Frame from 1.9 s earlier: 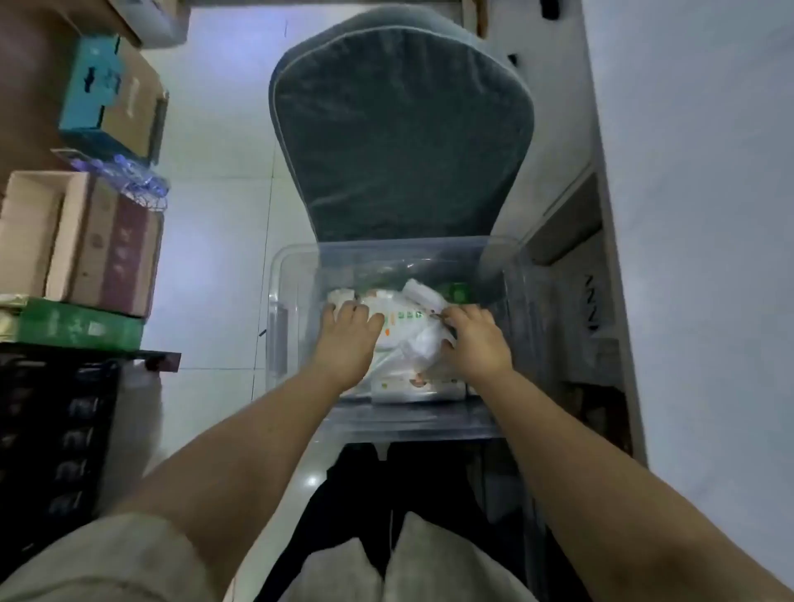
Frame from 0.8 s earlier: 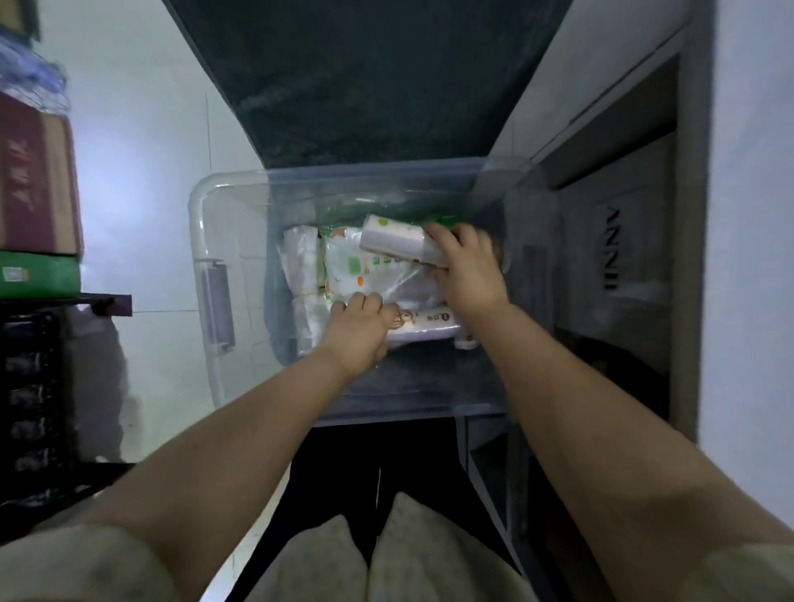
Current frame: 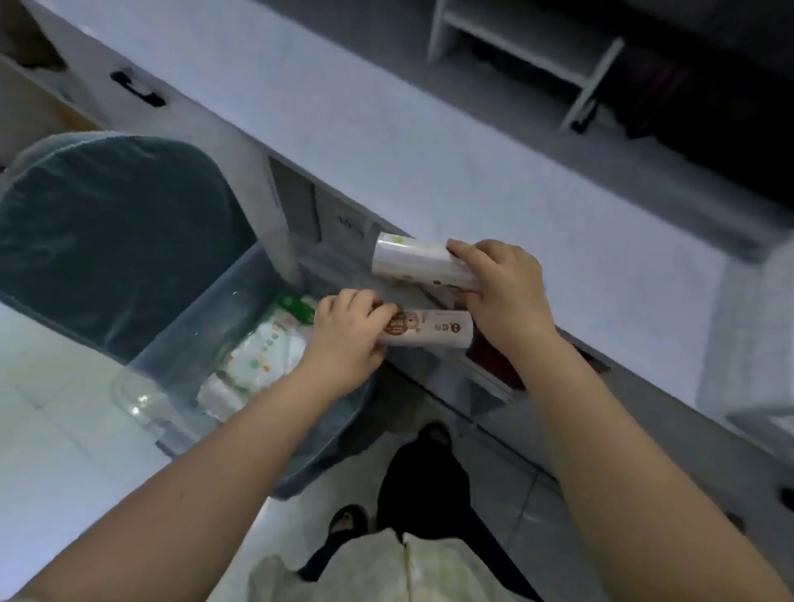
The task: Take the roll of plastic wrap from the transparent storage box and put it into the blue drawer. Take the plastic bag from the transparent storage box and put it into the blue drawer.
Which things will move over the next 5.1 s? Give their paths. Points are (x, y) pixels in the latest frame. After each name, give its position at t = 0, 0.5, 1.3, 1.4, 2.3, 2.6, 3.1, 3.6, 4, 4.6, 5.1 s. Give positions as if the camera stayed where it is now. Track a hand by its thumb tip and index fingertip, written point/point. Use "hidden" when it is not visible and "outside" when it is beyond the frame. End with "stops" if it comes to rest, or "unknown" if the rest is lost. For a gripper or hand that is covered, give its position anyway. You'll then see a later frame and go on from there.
plastic wrap roll with yellow-green dot label: (444, 266) outside outside outside outside stops
plastic wrap roll with brown cartoon label: (409, 328) outside outside outside outside outside outside hidden hidden hidden hidden
left hand: (376, 354)/(385, 314) outside outside outside outside outside outside outside (601, 462)/(582, 405) (250, 417)/(222, 394) (279, 410)/(262, 399)
right hand: (465, 289)/(456, 244) outside outside outside outside outside outside outside (683, 471)/(658, 425) (327, 359)/(301, 340) (307, 350)/(285, 346)

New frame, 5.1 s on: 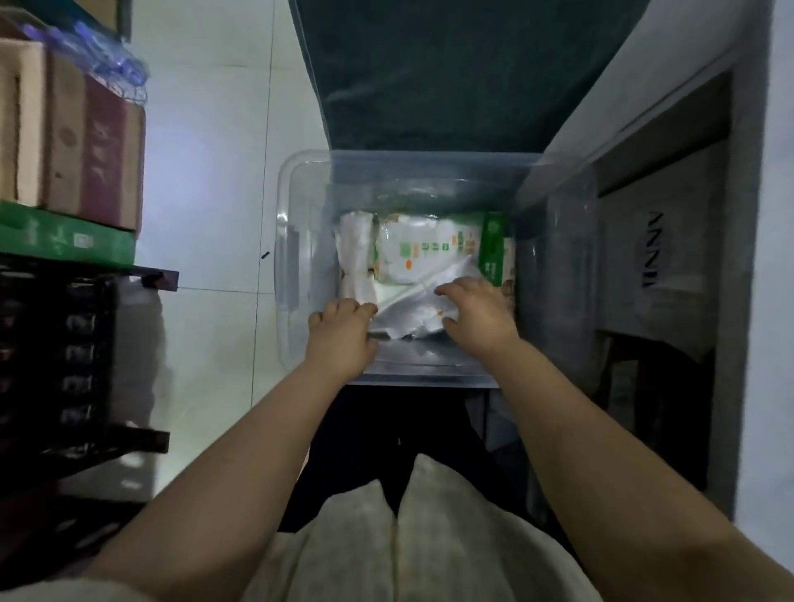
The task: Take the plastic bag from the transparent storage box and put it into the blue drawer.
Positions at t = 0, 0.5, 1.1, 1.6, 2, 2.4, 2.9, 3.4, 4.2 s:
small bunch of folded translucent plastic bags: (416, 302) (403, 304) (400, 294) (527, 262) (629, 540) outside outside outside outside
left hand: (369, 338)/(371, 306) (363, 284)/(365, 250) (355, 282)/(373, 238) (468, 296)/(533, 239) (535, 532)/(735, 565) outside unknown
right hand: (449, 319)/(438, 288) (434, 298)/(418, 282) (455, 310)/(439, 296) (539, 303)/(530, 294) (620, 577)/(647, 580) outside outside outside outside

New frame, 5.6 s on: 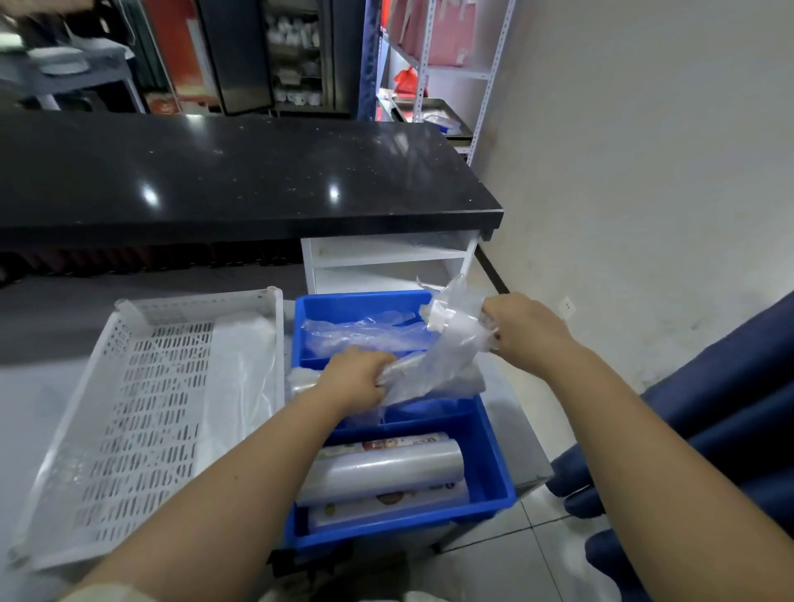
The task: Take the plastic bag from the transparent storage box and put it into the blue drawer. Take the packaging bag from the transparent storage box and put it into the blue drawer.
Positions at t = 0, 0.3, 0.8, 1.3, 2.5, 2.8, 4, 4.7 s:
crumpled clear plastic bag with white patch: (447, 345) (440, 344) (426, 344) (351, 384) (379, 387) stops
left hand: (385, 389)/(399, 372) (396, 382)/(412, 363) (351, 377)/(369, 360) (316, 364)/(315, 317) (241, 441)/(223, 407) outside outside outside
right hand: (482, 335)/(486, 326) (482, 338)/(488, 332) (463, 339)/(472, 333) (382, 382)/(374, 371) (279, 409)/(258, 394) outside outside outside

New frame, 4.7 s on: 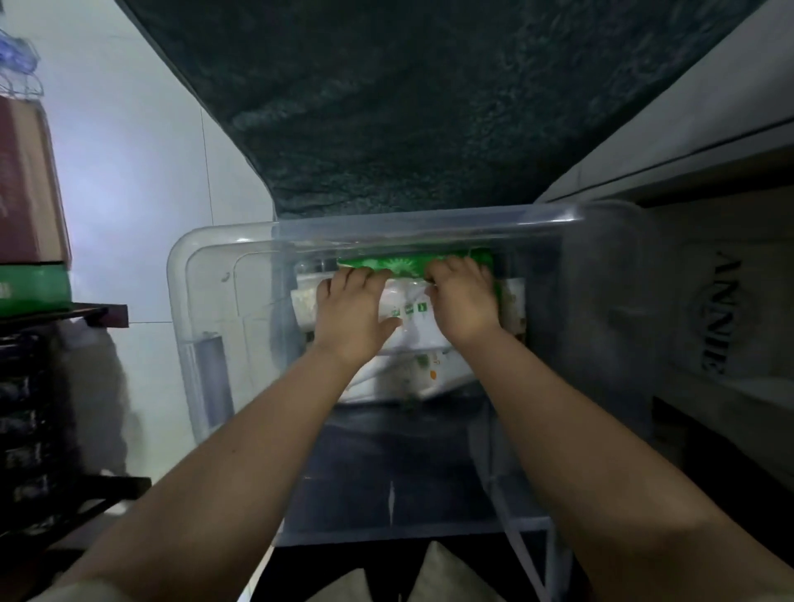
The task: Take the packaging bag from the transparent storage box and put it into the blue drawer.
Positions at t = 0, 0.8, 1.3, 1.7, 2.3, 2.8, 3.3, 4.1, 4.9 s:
green and white packaging bag: (416, 302) (418, 345) (480, 488) outside hidden outside outside outside outside
left hand: (397, 317)/(383, 271) (342, 344)/(339, 292) (305, 482)/(340, 400) outside unknown
right hand: (438, 291)/(431, 276) (410, 344)/(399, 320) (485, 514)/(487, 485) outside unknown

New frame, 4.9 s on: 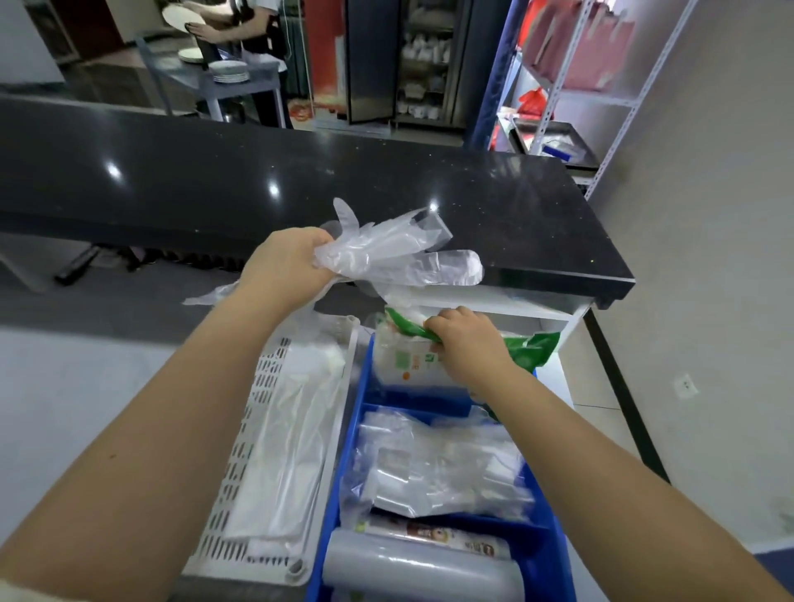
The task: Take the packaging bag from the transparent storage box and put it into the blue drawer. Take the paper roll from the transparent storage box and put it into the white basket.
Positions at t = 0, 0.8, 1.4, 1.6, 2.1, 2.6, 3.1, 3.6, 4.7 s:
bunch of clear disposable gloves: (366, 254) (385, 278) (470, 370) (482, 397) (455, 397) (454, 401) (415, 399) stops
green and white packaging bag: (444, 357) (457, 370) (465, 349) stops
left hand: (343, 258)/(334, 269) (345, 290)/(349, 292) (455, 365)/(465, 353) (466, 405)/(476, 392) (437, 417)/(440, 395) (433, 403)/(428, 412) (384, 369)/(383, 352) outside outside
right hand: (440, 338)/(428, 324) (475, 377)/(469, 359) (589, 351)/(585, 334) (523, 397)/(520, 378) (487, 410)/(481, 389) (462, 424)/(467, 406) (418, 372)/(414, 350) (5, 509)/outside outside

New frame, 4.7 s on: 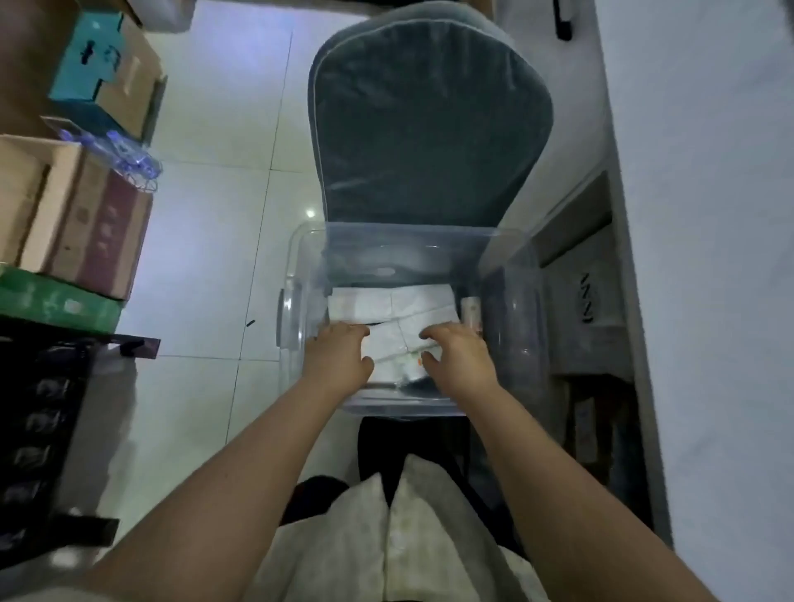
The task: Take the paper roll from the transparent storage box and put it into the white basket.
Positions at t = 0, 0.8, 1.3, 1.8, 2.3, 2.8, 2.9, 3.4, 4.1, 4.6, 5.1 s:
long rubber-banded bundle of white bags: (393, 315) (393, 317) (396, 311) (402, 315) (427, 290) (507, 445) (559, 541) outside outside outside outside
left hand: (368, 356)/(366, 327) (366, 322)/(372, 308) (384, 320)/(387, 285) (387, 315)/(397, 302) (409, 290)/(427, 279) (466, 429)/(496, 430) (521, 525)/(559, 535) outside outside outside outside
right hand: (428, 353)/(423, 334) (413, 326)/(411, 319) (403, 309)/(409, 284) (414, 318)/(419, 308) (470, 333)/(474, 321) outside/(538, 595) outside unknown

